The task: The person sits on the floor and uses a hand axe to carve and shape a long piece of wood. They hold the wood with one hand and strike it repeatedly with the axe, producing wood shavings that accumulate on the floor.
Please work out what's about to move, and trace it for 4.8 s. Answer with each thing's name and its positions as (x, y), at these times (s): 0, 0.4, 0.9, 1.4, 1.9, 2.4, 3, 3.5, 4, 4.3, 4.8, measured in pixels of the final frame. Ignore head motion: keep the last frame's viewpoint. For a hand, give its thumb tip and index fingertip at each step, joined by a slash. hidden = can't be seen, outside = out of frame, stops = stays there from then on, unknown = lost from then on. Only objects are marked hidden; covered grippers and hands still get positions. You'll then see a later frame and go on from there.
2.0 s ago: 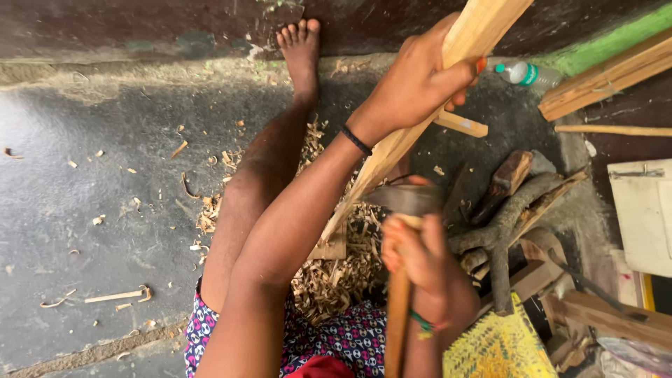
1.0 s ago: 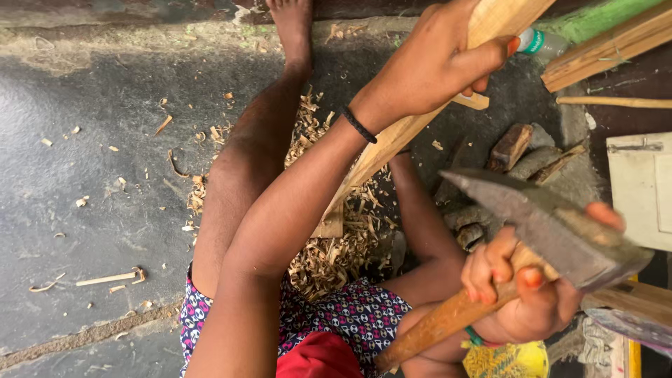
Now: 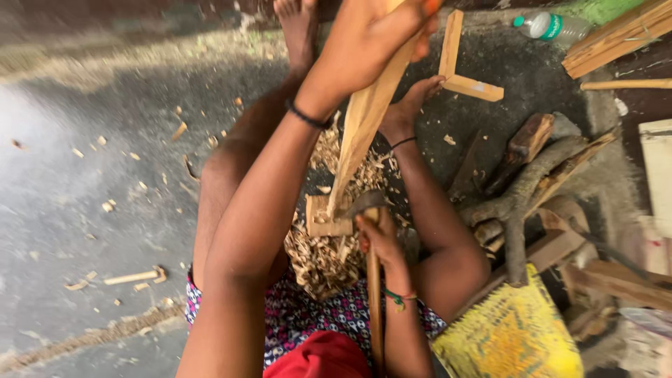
long tapered wooden plank: (373, 100) (363, 89) (369, 84) (408, 98) (379, 89) (405, 102) (422, 76) (405, 82) (416, 100) (422, 101) (436, 106)
hand axe with wooden handle: (372, 231) (360, 229) (352, 216) (355, 217) (381, 227) (386, 227) (386, 234) (460, 213) (414, 198) (461, 207) (416, 209)
left hand: (418, 8)/(428, 15) (386, 16)/outside (392, 33)/outside (444, 68)/(432, 25) (405, 8)/outside (472, 52)/(467, 20) (463, 1)/outside (464, 28)/outside (484, 57)/outside (492, 68)/(493, 20) (495, 70)/(487, 33)
right hand: (358, 215)/(359, 209) (344, 207)/(348, 210) (339, 207)/(354, 194) (346, 209)/(351, 198) (368, 215)/(374, 213) (372, 219)/(371, 216) (369, 223)/(371, 219) (440, 225)/(464, 189) (407, 217)/(444, 165) (448, 226)/(494, 174) (409, 222)/(444, 181)

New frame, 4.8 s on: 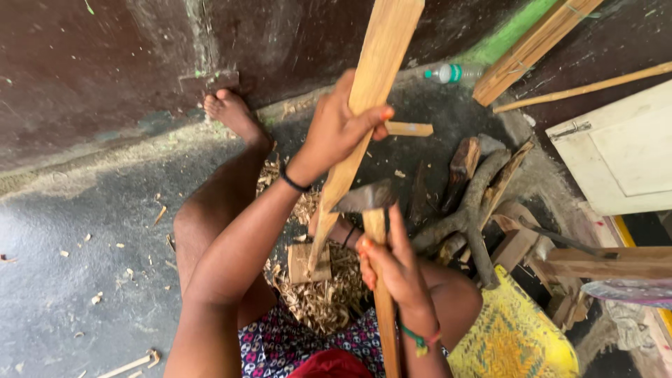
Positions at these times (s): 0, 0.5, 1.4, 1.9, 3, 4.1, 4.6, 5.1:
hand axe with wooden handle: (375, 229) (526, 318) (406, 248) (448, 251) (462, 251) (387, 228) (423, 240) (459, 241)
left hand: (390, 107)/(379, 84) (391, 99)/(386, 73) (390, 101)/(387, 71) (384, 105)/(387, 75) (410, 109)/(409, 78) (397, 116)/(397, 84) (398, 108)/(397, 82) (388, 101)/(387, 84)
right hand: (370, 241)/(392, 199) (372, 248)/(383, 210) (398, 251)/(392, 243) (438, 270)/(432, 253) (435, 267)/(439, 235) (384, 242)/(404, 198) (420, 258)/(424, 237) (450, 258)/(447, 238)

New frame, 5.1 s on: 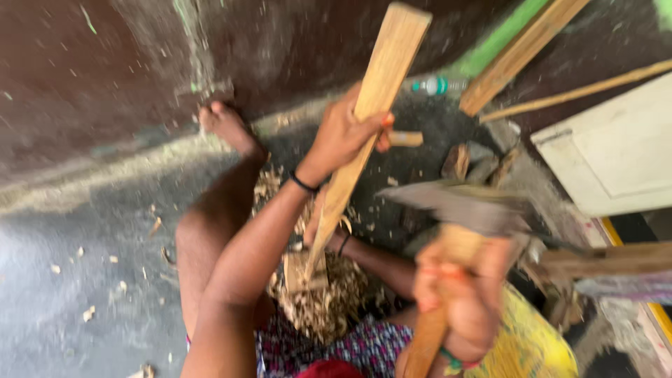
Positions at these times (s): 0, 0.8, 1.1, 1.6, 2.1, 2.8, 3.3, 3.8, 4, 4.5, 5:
hand axe with wooden handle: (459, 247) (431, 246) (416, 242) (431, 242) (367, 236) (356, 247) (479, 275) (359, 251) (427, 247) (363, 235) (454, 264)
left hand: (390, 116)/(389, 101) (389, 123)/(389, 93) (397, 116)/(394, 95) (390, 117)/(389, 96) (390, 114)/(390, 88) (391, 114)/(390, 96) (383, 110)/(385, 85) (381, 110)/(383, 91) (383, 111)/(384, 92) (381, 107)/(379, 88) (385, 108)/(384, 91)
right hand: (451, 263)/(447, 245) (429, 260)/(449, 218) (406, 252)/(414, 230) (428, 265)/(442, 222) (363, 248)/(384, 210) (351, 256)/(373, 216) (457, 286)/(442, 260) (356, 263)/(373, 221) (426, 264)/(440, 224) (358, 247)/(376, 205) (436, 275)/(425, 254)

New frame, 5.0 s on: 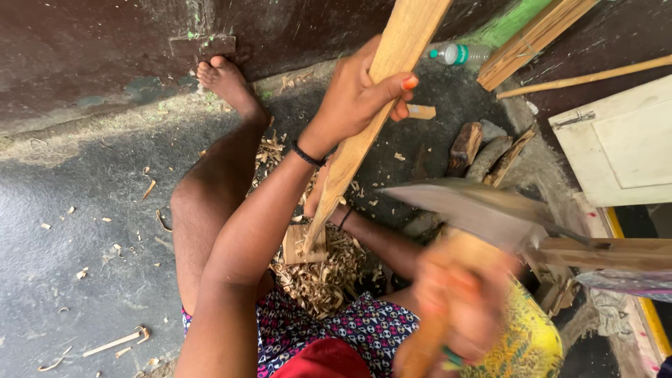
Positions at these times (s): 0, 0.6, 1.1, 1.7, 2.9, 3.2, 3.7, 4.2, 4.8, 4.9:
long tapered wooden plank: (374, 120) (367, 118) (365, 118) (364, 122) (357, 109) (363, 115) (361, 114) (358, 112) (362, 117) (352, 116)
hand axe with wooden handle: (470, 254) (512, 251) (385, 206) (375, 210) (460, 212) (395, 216) (492, 220) (364, 209) (370, 217) (360, 218)
left hand: (413, 79)/(412, 59) (407, 75)/(406, 53) (397, 66)/(399, 42) (399, 69)/(399, 37) (390, 64)/(391, 42) (395, 63)/(395, 44) (395, 68)/(397, 46) (386, 63)/(387, 38) (391, 63)/(390, 43) (384, 60)/(383, 42)
right hand: (451, 265)/(439, 241) (503, 272)/(470, 260) (382, 217)/(403, 175) (365, 222)/(385, 186) (451, 236)/(474, 187) (399, 226)/(406, 200) (473, 242)/(494, 204) (361, 222)/(381, 184) (391, 238)/(396, 218) (359, 228)/(375, 194)

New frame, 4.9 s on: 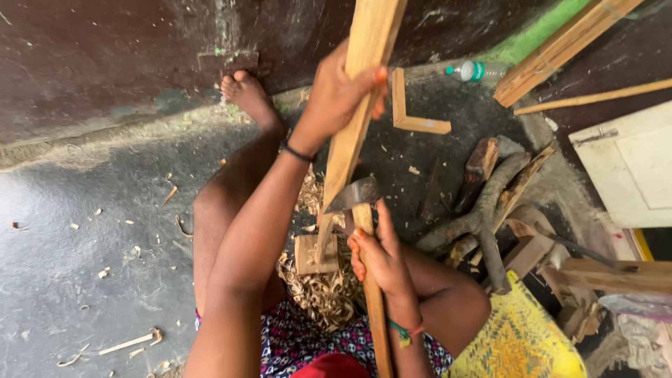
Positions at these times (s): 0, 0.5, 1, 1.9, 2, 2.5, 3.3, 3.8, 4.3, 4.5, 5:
hand axe with wooden handle: (363, 220) (548, 279) (388, 218) (455, 218) (524, 251) (371, 217) (360, 217) (390, 221) (493, 223) (450, 235) (432, 210)
left hand: (386, 68)/(386, 51) (384, 66)/(385, 43) (386, 73)/(388, 52) (392, 76)/(393, 46) (389, 74)/(391, 48) (383, 69)/(385, 47) (384, 59)/(380, 47) (378, 58)/(376, 38) (380, 65)/(381, 42) (383, 65)/(383, 47) (383, 65)/(381, 35)
right hand: (362, 230)/(378, 197) (309, 175)/(311, 173) (387, 231)/(397, 203) (448, 236)/(440, 229) (496, 253)/(471, 244) (371, 235)/(390, 199) (360, 236)/(378, 205) (392, 240)/(399, 209) (472, 243)/(475, 202) (435, 244)/(433, 221) (352, 217)/(365, 198)

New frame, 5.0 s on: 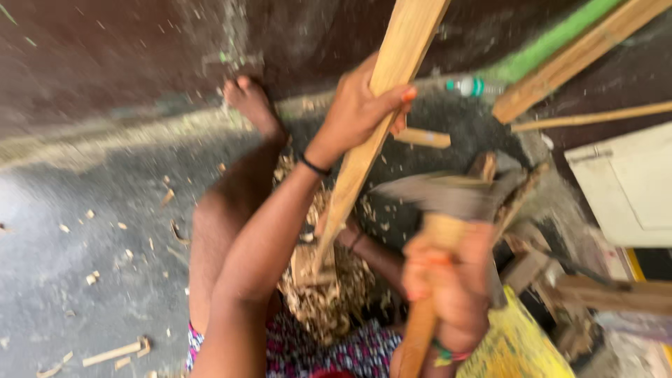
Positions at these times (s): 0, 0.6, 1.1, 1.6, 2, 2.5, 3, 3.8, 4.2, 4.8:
hand axe with wooden handle: (443, 233) (389, 239) (410, 246) (510, 277) (373, 242) (493, 282) (499, 261) (543, 285) (378, 244) (394, 242)
left hand: (412, 91)/(411, 61) (417, 92)/(416, 73) (411, 78)/(403, 62) (403, 84)/(397, 63) (410, 85)/(407, 67) (419, 88)/(416, 62) (423, 94)/(417, 73) (418, 85)/(414, 63) (405, 82)/(403, 60) (405, 75)/(400, 67)
right hand: (363, 235)/(376, 216) (379, 252)/(402, 216) (341, 231)/(353, 207) (487, 284)/(468, 269) (367, 255)/(386, 217) (320, 226)/(326, 207) (472, 267)/(466, 248) (331, 221)/(341, 213) (376, 254)/(394, 220) (337, 234)/(349, 219)

